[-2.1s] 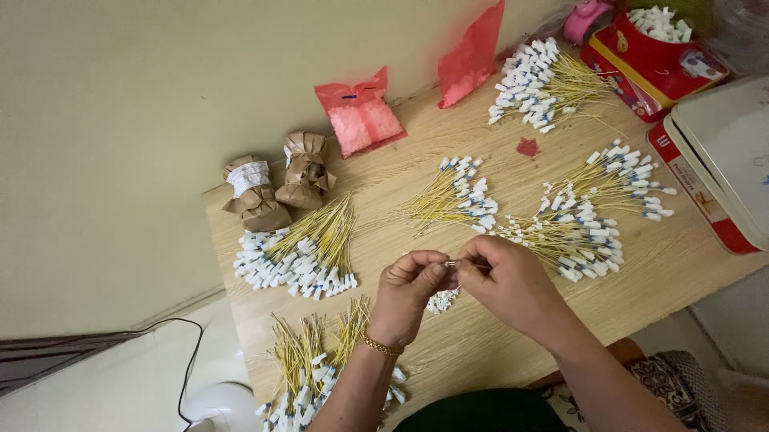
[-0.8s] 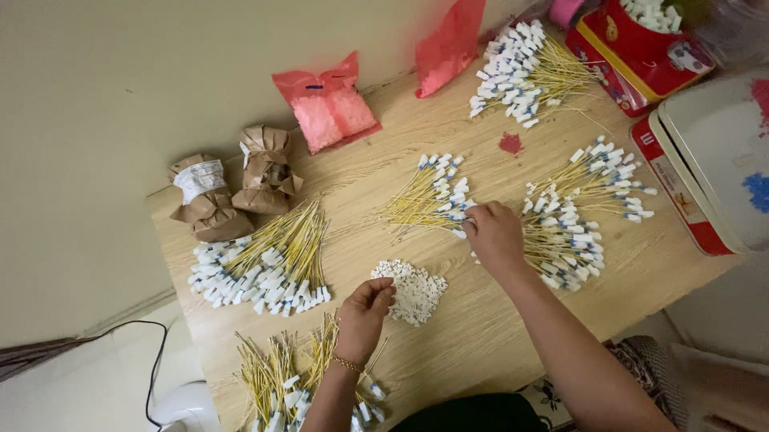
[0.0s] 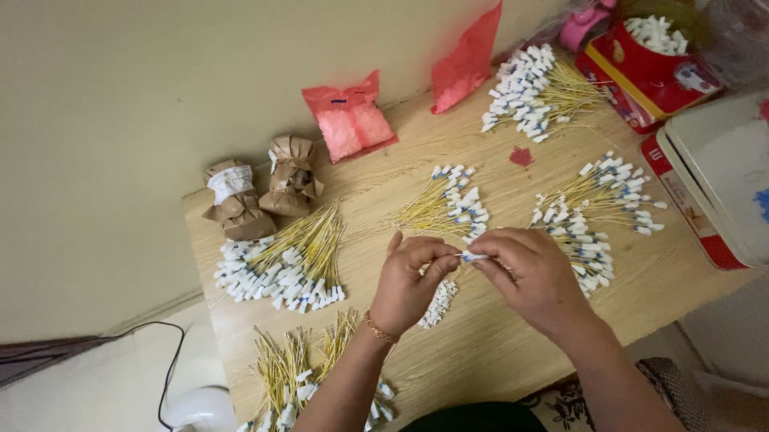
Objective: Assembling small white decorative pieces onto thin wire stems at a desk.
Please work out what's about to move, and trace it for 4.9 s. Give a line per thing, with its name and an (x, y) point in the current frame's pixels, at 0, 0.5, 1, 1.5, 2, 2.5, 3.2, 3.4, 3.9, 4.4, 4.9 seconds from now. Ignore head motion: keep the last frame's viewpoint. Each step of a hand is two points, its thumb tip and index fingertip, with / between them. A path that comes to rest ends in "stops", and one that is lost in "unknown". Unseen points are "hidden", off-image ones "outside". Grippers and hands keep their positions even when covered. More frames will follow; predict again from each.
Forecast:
yellow wire with white and blue tip: (449, 256) (456, 282) (448, 283) (444, 282) (464, 269) (459, 263) (459, 281) (460, 290) stops
left hand: (459, 262)/(459, 258) (447, 282)/(446, 285) (439, 294)/(441, 284) (428, 280)/(432, 281) (389, 269)/(389, 265) (415, 262)/(410, 261) (439, 283)/(439, 274) (442, 288)/(441, 283) (436, 285)/(438, 282) stops
right hand: (484, 261)/(473, 251) (468, 284)/(458, 270) (455, 289)/(454, 288) (448, 289)/(446, 286) (459, 276)/(460, 280) (456, 273)/(458, 274) (459, 288)/(461, 294) (460, 301)/(462, 304) stops

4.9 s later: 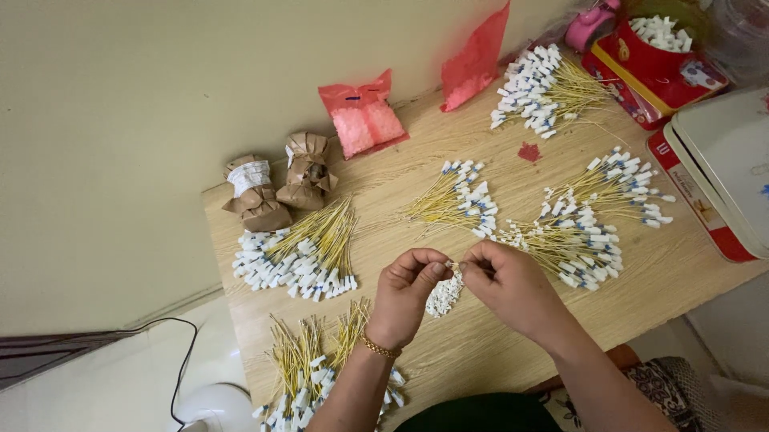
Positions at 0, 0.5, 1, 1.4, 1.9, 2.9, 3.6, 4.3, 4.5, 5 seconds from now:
yellow wire with white and blue tip: (465, 265) (459, 262) (532, 240) hidden hidden hidden hidden hidden hidden hidden
yellow wire with white and blue tip: hidden hidden hidden hidden (455, 219) (475, 253) (447, 261) (452, 263) (451, 264) (451, 258)
left hand: (440, 264)/(444, 259) (442, 263)/(445, 260) (412, 271)/(411, 260) (418, 274)/(421, 265) (425, 277)/(429, 269) (416, 268)/(421, 269) (439, 267)/(441, 267) (436, 268)/(438, 261) (438, 269)/(439, 263) (437, 257)/(439, 257)
right hand: (463, 277)/(467, 280) (458, 272)/(462, 275) (528, 244)/(532, 239) (479, 218)/(482, 213) (479, 230)/(480, 226) (520, 258)/(520, 245) (448, 269)/(448, 268) (457, 267)/(453, 270) (455, 270)/(453, 276) (452, 267)/(452, 266)

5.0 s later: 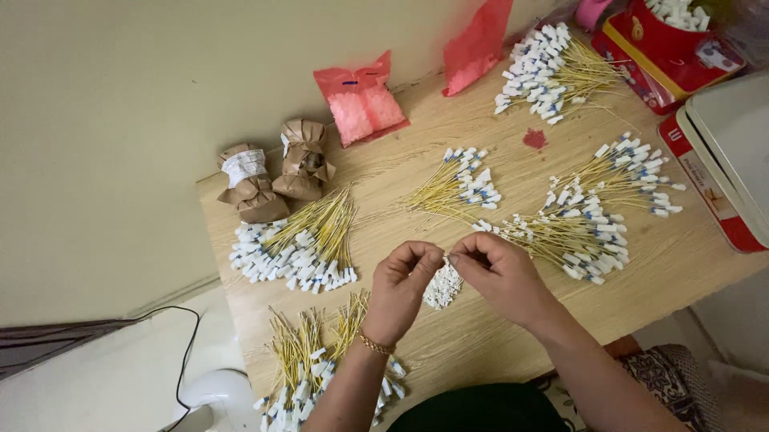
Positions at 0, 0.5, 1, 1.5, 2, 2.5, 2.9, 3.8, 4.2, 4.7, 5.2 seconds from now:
yellow wire with white and blue tip: (454, 256) (473, 254) (474, 250) (472, 253) (475, 262) (474, 261) (463, 259) (531, 241) hidden hidden hidden
small white piece: hidden hidden hidden (451, 251) (456, 261) (465, 260) (457, 259) hidden hidden hidden hidden
left hand: (439, 254)/(441, 255) (431, 250)/(425, 246) (440, 244)/(439, 238) (445, 257)/(449, 246) (447, 266)/(452, 256) (459, 267)/(462, 259) (450, 265)/(454, 259) (392, 286)/(394, 278) (406, 281)/(409, 274) (412, 283)/(415, 275) (436, 238)/(424, 209)
right hand: (454, 266)/(455, 264) (474, 259)/(472, 263) (473, 259)/(473, 263) (474, 261)/(472, 267) (480, 272)/(477, 278) (478, 269)/(479, 273) (467, 265)/(471, 270) (526, 246)/(531, 247) (473, 203)/(475, 201) (468, 213)/(469, 203) (465, 214)/(464, 209)

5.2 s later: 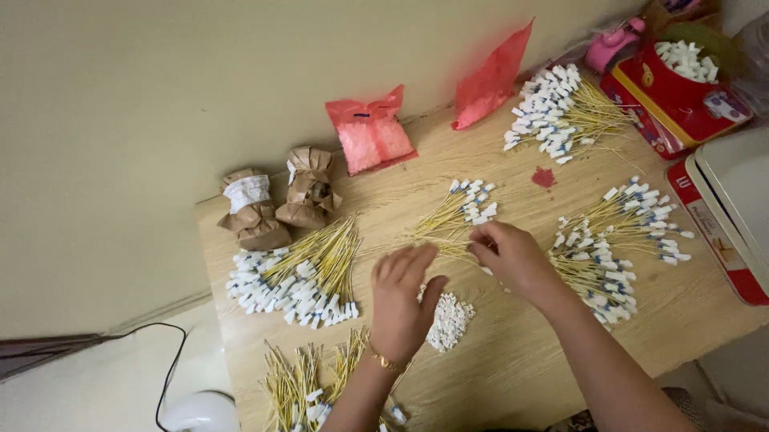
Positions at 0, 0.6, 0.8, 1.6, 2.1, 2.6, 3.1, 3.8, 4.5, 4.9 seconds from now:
yellow wire with white and blue tip: (449, 244) (478, 295) (472, 307) (464, 309) (468, 311) (471, 309) (488, 283) (490, 293) (484, 310) (490, 317)
left hand: (446, 278)/(435, 247) (433, 303)/(438, 305) (456, 308)/(459, 310) (451, 311)/(457, 305) (451, 311)/(454, 308) (454, 307)/(456, 306) (449, 283)/(445, 273) (432, 284)/(428, 285) (452, 303)/(459, 291) (456, 313)/(462, 302)
right hand: (474, 250)/(473, 243) (529, 295)/(526, 274) (484, 311)/(480, 305) (469, 315)/(465, 314) (474, 320)/(472, 325) (478, 318)/(473, 320) (484, 296)/(484, 290) (486, 304)/(483, 303) (484, 322)/(480, 325) (490, 331)/(487, 335)

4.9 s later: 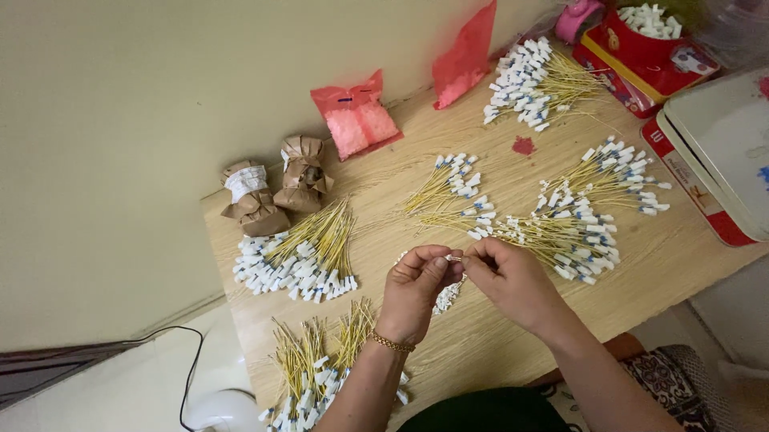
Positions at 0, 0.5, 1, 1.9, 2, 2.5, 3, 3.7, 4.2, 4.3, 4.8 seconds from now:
yellow wire with white and blue tip: (469, 258) (469, 259) (468, 259) (461, 257) (460, 256) (530, 238) hidden hidden hidden hidden hidden
yellow wire with white and blue tip: hidden hidden hidden hidden hidden hidden (452, 212) (467, 247) (454, 260) stops
left hand: (440, 260)/(445, 250) (444, 260)/(447, 251) (443, 260)/(446, 255) (444, 259)/(448, 253) (444, 258)/(448, 253) (419, 270)/(417, 256) (422, 266)/(425, 256) (451, 259)/(455, 260) (436, 266)/(440, 270) (445, 266)/(449, 271) (445, 264)/(449, 259)
right hand: (467, 267)/(466, 273) (465, 269)/(469, 270) (465, 268)/(468, 270) (463, 261)/(462, 267) (462, 261)/(461, 266) (529, 240)/(535, 239) (481, 211)/(478, 203) (502, 241)/(493, 226) (484, 255)/(479, 242) (459, 268)/(457, 261) (458, 266)/(454, 265)

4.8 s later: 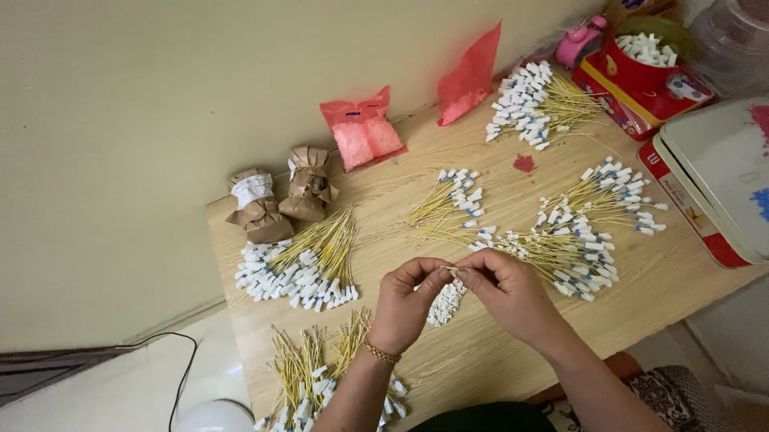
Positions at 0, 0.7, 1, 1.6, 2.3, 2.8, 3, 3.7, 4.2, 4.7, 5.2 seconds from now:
yellow wire with white and blue tip: (457, 269) (449, 262) (464, 264) (463, 276) (467, 278) (461, 277) (460, 275) (471, 277) (471, 277) (464, 276) (463, 277)
left hand: (449, 273)/(452, 269) (436, 269)/(434, 267) (396, 295)/(391, 291) (414, 299)/(411, 293) (447, 282)/(452, 278) (443, 277)/(454, 282) (444, 277)/(453, 281) (441, 273)/(450, 270) (449, 279)/(455, 275) (449, 273)/(453, 273) (445, 271)/(451, 270)
right hand: (461, 276)/(458, 274) (451, 271)/(449, 269) (459, 272)/(457, 273) (458, 280)/(459, 287) (469, 289)/(471, 292) (464, 283)/(463, 288) stops

